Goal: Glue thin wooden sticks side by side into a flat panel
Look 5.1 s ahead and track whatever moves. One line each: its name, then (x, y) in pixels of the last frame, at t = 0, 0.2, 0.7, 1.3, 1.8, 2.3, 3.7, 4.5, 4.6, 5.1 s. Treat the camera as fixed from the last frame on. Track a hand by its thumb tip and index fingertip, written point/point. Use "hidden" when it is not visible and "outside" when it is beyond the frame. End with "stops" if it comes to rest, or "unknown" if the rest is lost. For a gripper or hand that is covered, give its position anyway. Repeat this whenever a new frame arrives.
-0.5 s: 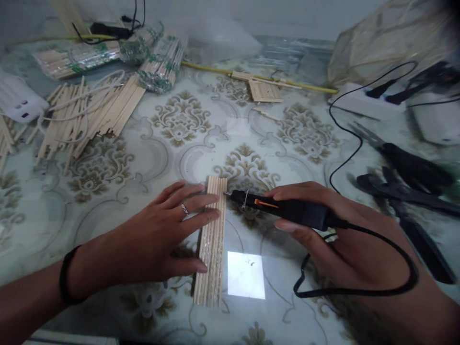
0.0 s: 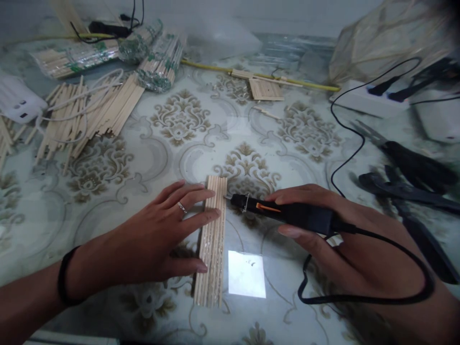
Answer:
black hot glue gun: (289, 213) (290, 214) (292, 218) (293, 223) (294, 226) (296, 233) (296, 253) (296, 257) (295, 258) (296, 249)
right hand: (277, 219)/(270, 211) (278, 220)/(270, 212) (282, 224)/(275, 219) (281, 227)/(275, 225) (285, 235)/(277, 228) (288, 241)/(277, 232) (287, 263)/(274, 252) unknown

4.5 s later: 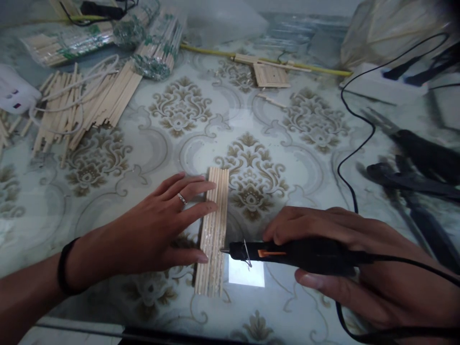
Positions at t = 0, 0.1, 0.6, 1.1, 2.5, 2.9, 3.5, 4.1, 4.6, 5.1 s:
black hot glue gun: (299, 249) (299, 249) (300, 241) (299, 236) (300, 242) (299, 249) (299, 254) (298, 265) (293, 282) (293, 295)

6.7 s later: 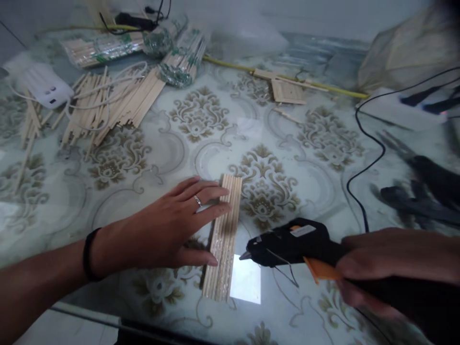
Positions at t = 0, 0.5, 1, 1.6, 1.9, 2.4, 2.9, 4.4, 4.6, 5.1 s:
black hot glue gun: hidden hidden (288, 181) (266, 233) (265, 241) (266, 237) (265, 244) stops
long panel of glued wooden sticks: (224, 236) (216, 210) (217, 214) (217, 212) stops
left hand: (216, 263)/(228, 211) (206, 226)/(216, 188) (204, 230)/(222, 193) (208, 234)/(222, 192) stops

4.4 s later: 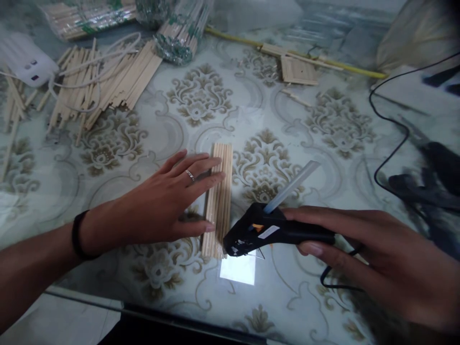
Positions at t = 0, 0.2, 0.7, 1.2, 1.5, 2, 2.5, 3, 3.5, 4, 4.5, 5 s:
black hot glue gun: (266, 228) (266, 229) (267, 230) (265, 225) (267, 219) (271, 208) (269, 212) (271, 209) (266, 220) (264, 225) (268, 213) (272, 199)
right hand: (301, 239)/(268, 215) (301, 242)/(268, 215) (300, 241)/(267, 217) (299, 236)/(267, 214) (301, 233)/(267, 209) (305, 224)/(273, 193) (304, 227)/(272, 201) (311, 225)/(276, 204) (306, 234)/(271, 212) (305, 237)/(266, 213) (306, 227)/(271, 200) (308, 220)/(274, 191)

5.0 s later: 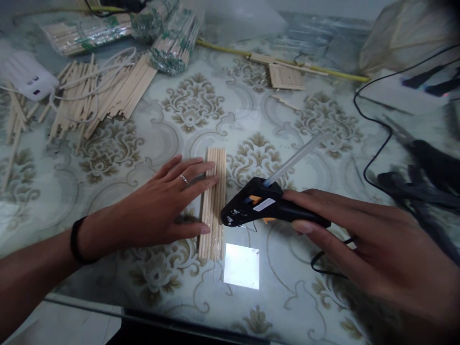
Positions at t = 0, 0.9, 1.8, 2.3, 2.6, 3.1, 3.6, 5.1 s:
black hot glue gun: (262, 201) (270, 185) (268, 183) (270, 179) (269, 180) (269, 182) (269, 184) (265, 197)
right hand: (297, 220)/(263, 193) (302, 205)/(276, 172) (300, 207)/(277, 183) (299, 203)/(279, 181) (298, 205)/(276, 181) (302, 209)/(275, 177) (297, 207)/(270, 179) (300, 219)/(269, 193)

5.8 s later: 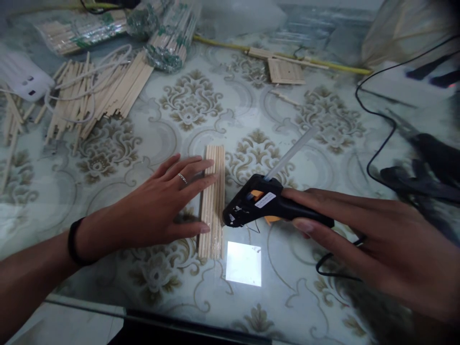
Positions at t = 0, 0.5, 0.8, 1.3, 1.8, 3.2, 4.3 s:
right hand: (306, 220)/(272, 196) (303, 218)/(267, 195) (299, 218)/(264, 193) (302, 220)/(267, 190) (300, 219)/(264, 193) (298, 220)/(263, 192) (303, 224)/(265, 200)

